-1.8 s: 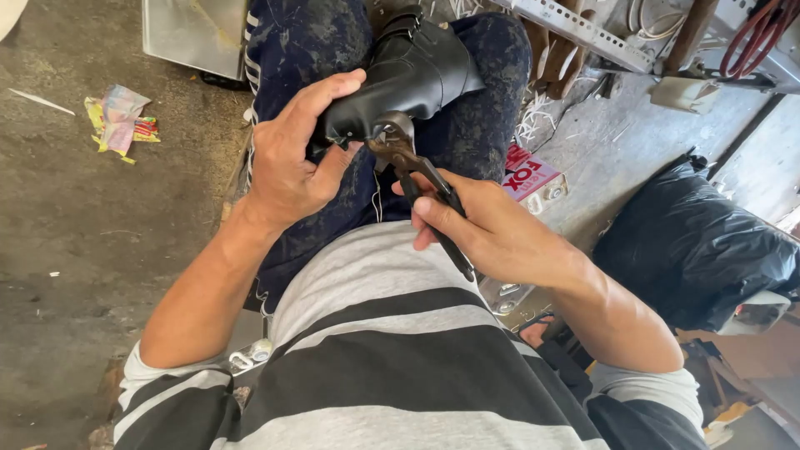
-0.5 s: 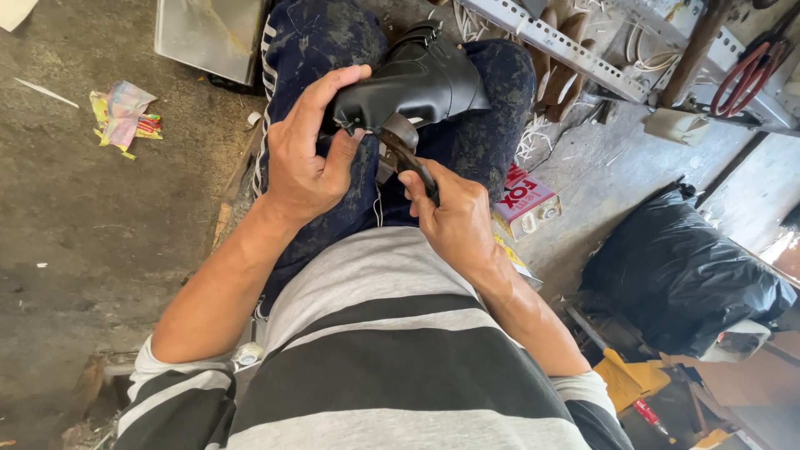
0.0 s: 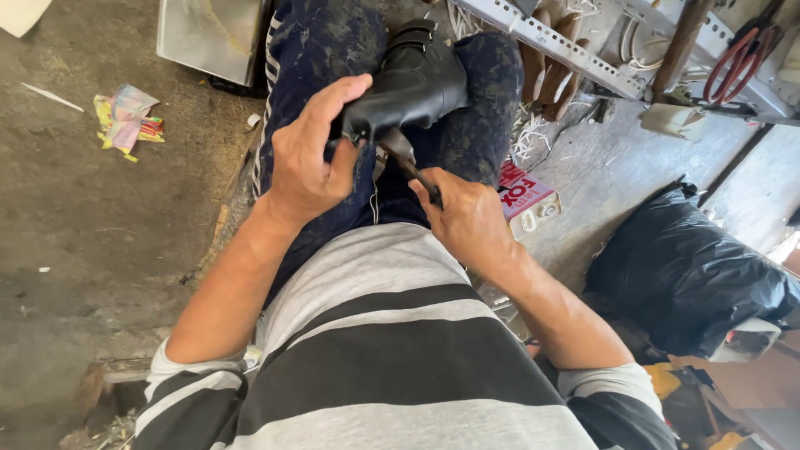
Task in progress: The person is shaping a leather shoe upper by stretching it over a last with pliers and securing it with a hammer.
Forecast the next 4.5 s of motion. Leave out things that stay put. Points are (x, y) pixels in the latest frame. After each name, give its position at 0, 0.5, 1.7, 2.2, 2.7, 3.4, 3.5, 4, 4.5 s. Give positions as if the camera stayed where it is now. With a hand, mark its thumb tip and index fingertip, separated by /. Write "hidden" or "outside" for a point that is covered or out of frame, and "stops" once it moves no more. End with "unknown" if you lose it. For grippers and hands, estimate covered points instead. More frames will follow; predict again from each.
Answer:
black leather shoe on a last: (406, 87) (397, 91) (419, 95) (419, 94) (417, 95) (411, 110) (416, 115) (407, 106) (407, 97)
metal pincer pliers: (410, 166) (409, 167) (421, 155) (417, 158) (418, 158) (404, 161) (407, 174) (407, 169) (470, 138)
left hand: (348, 128)/(354, 82) (373, 133)/(367, 91) (368, 97)/(363, 62) (366, 102)/(363, 67) (368, 106)/(364, 70) (367, 115)/(355, 77) (371, 136)/(364, 97) (369, 105)/(359, 66) (363, 92)/(356, 64)
right hand: (416, 188)/(424, 187) (420, 176)/(436, 182) (424, 174)/(421, 163) (411, 175)/(400, 164) (425, 176)/(421, 188) (409, 177)/(411, 177) (414, 188)/(423, 191) (409, 178)/(418, 185) (460, 145)/(441, 148)

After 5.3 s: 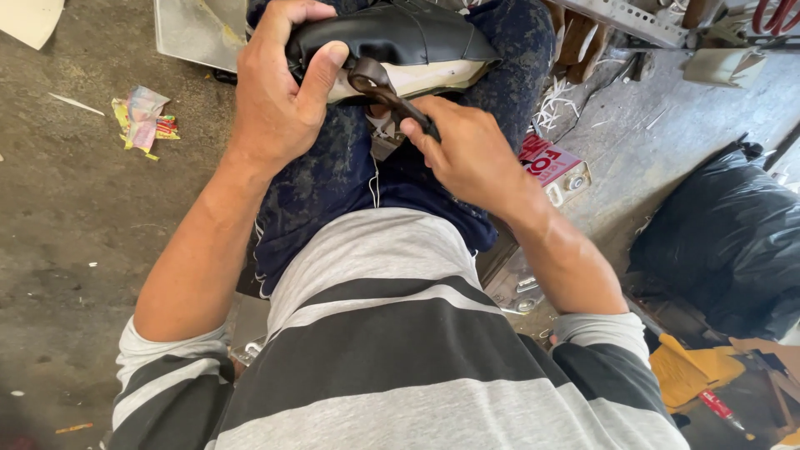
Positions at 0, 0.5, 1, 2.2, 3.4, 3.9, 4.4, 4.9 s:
black leather shoe on a last: (394, 48) (390, 63) (390, 61) (405, 92) (384, 86) (408, 69) (377, 106) (445, 81)
metal pincer pliers: (394, 103) (392, 129) (388, 130) (460, 213) (460, 213) (460, 213) (460, 213) (497, 217)
wooden-handled hammer: (700, 13) (700, 13) (700, 13) outside (350, 99) outside outside outside
left hand: (336, 43)/(328, 18) (345, 81)/(338, 45) (343, 74)/(329, 41) (356, 65)/(349, 44) (361, 94)/(342, 36) (429, 89)/outside (336, 144)/(417, 61) (414, 167)/(426, 22)
right hand: (405, 123)/(411, 125) (400, 150)/(409, 152) (387, 151)/(384, 151) outside (407, 121)/(422, 103) outside (514, 171)/(513, 164) (520, 206)/(484, 197)

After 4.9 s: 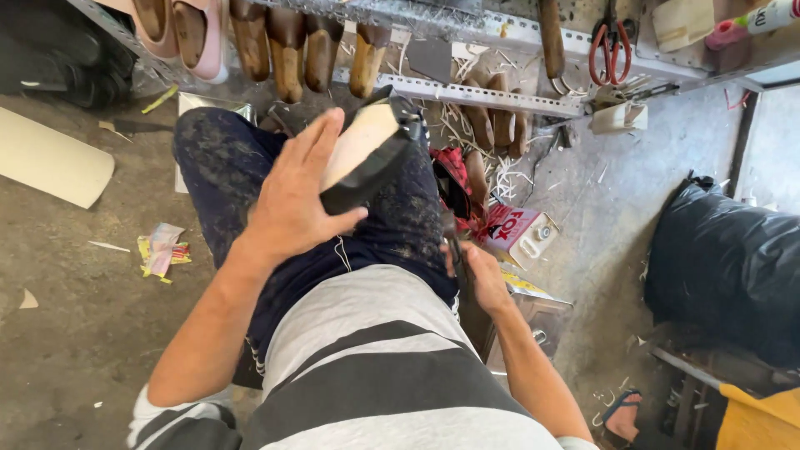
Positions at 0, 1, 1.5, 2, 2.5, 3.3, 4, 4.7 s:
black leather shoe on a last: (366, 150) (379, 152) (378, 153) (327, 177) (309, 171) (311, 166) (363, 133) (372, 145)
metal pincer pliers: (458, 260) (418, 176) (451, 176) (443, 204) (436, 187) (435, 183) (410, 152) (411, 176)
left hand: (364, 218)/(340, 115) (387, 128)/(375, 140) (400, 155)/(381, 143) (375, 174)/(387, 155) (390, 183)/(385, 136) (381, 175)/(385, 132) (377, 143)/(370, 118) (383, 159)/(387, 121)
right hand: (473, 247)/(444, 248) (427, 199)/(400, 197) (472, 191)/(469, 184) (457, 228)/(449, 191) (442, 211)/(445, 217) (462, 212)/(446, 178) (411, 171)/(413, 183) (412, 188)/(407, 197)

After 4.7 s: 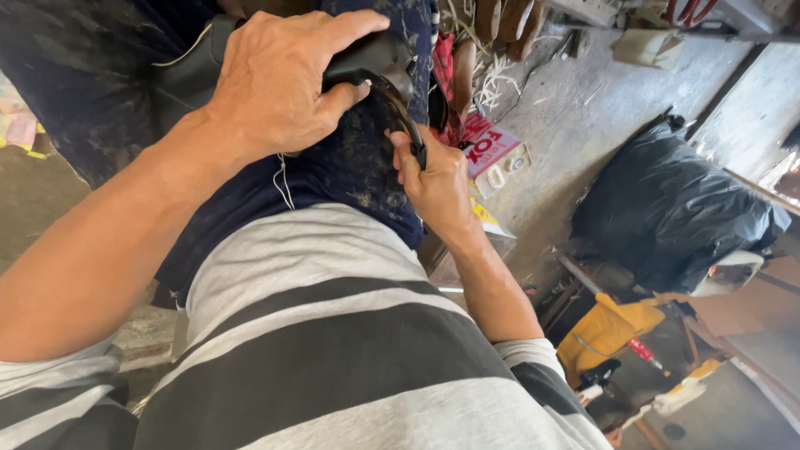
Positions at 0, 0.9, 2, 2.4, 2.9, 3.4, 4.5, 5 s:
black leather shoe on a last: (350, 60) (349, 49) (329, 54) (329, 78) (222, 88) (332, 76) hidden (204, 109)
metal pincer pliers: (400, 115) (427, 154) (405, 83) (393, 128) (391, 136) (397, 153) (397, 111) (391, 130)
left hand: (365, 87)/(379, 20) (377, 58)/(342, 26) (363, 59)/outside (337, 96)/(348, 22) (338, 102)/(341, 51) (328, 85)/(334, 32) unknown
right hand: (399, 136)/(388, 138) (419, 189)/(413, 155) (403, 128)/(419, 85) (407, 157)/(406, 122) (434, 162)/(433, 151) (400, 173)/(409, 157) (419, 130)/(421, 115) (415, 166)/(420, 144)

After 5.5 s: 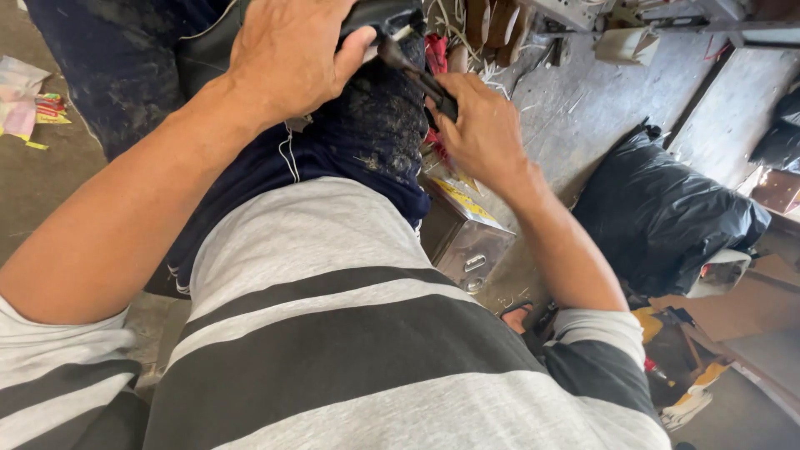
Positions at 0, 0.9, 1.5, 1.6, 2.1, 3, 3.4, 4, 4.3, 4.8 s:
black leather shoe on a last: (225, 44) (350, 34) (251, 59) (250, 54) (249, 58) (255, 23) (312, 49) (309, 61) stops
metal pincer pliers: (420, 77) (429, 60) (412, 113) (413, 105) (418, 96) (384, 162) stops
wooden-handled hammer: hidden hidden hidden hidden hidden hidden outside (447, 50) (443, 46) (434, 39)
left hand: (369, 35)/(347, 12) (367, 25)/(353, 8) (380, 72)/(381, 26) (386, 62)/(379, 21) (385, 50)/(377, 21) (405, 33)/(373, 21) outside (374, 48)/outside (381, 43)/outside (383, 38)/outside
right hand: (436, 100)/(434, 89) (445, 85)/(463, 98) (422, 136)/(433, 133) (429, 139)/(438, 121) (432, 122)/(429, 100) outside (548, 11)/outside (439, 70)/(435, 67) (430, 66)/(431, 37) (420, 61)/(422, 44)

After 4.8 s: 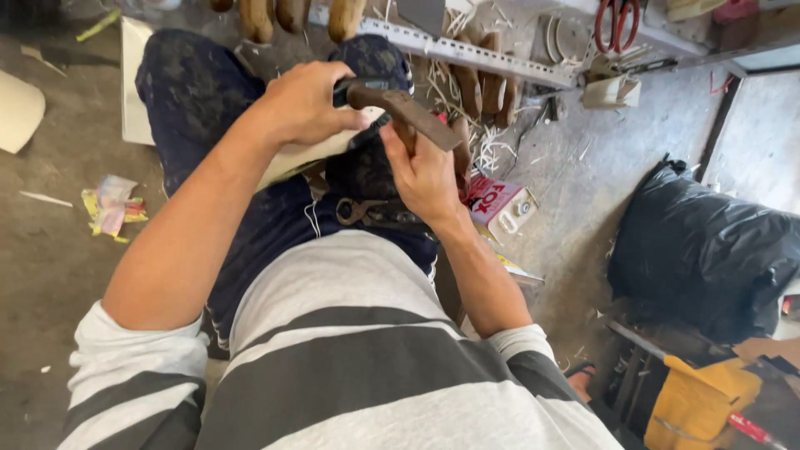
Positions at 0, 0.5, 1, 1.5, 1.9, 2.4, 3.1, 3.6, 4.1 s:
black leather shoe on a last: (312, 144) (268, 146) (263, 165) (266, 160) (268, 162) (347, 179) (345, 113) stops
wooden-handled hammer: (402, 115) (462, 144) (423, 162) (434, 151) (448, 145) (495, 161) (458, 134) (451, 88) (420, 115)
left hand: (368, 121)/(354, 76) (379, 152)/(351, 112) (380, 147)/(345, 119) (382, 147)/(347, 120) (381, 160)/(350, 119) (331, 222)/(311, 163) (340, 156)/(299, 116) (346, 160)/(307, 125) (351, 153)/(309, 115)
right hand: (393, 131)/(396, 120) (446, 162)/(450, 140) (406, 174)/(410, 154) (409, 164)/(413, 152) (435, 155)/(433, 162) (479, 166)/(473, 174) (442, 151)/(465, 120) (418, 106)/(419, 109) (402, 126)/(404, 104)

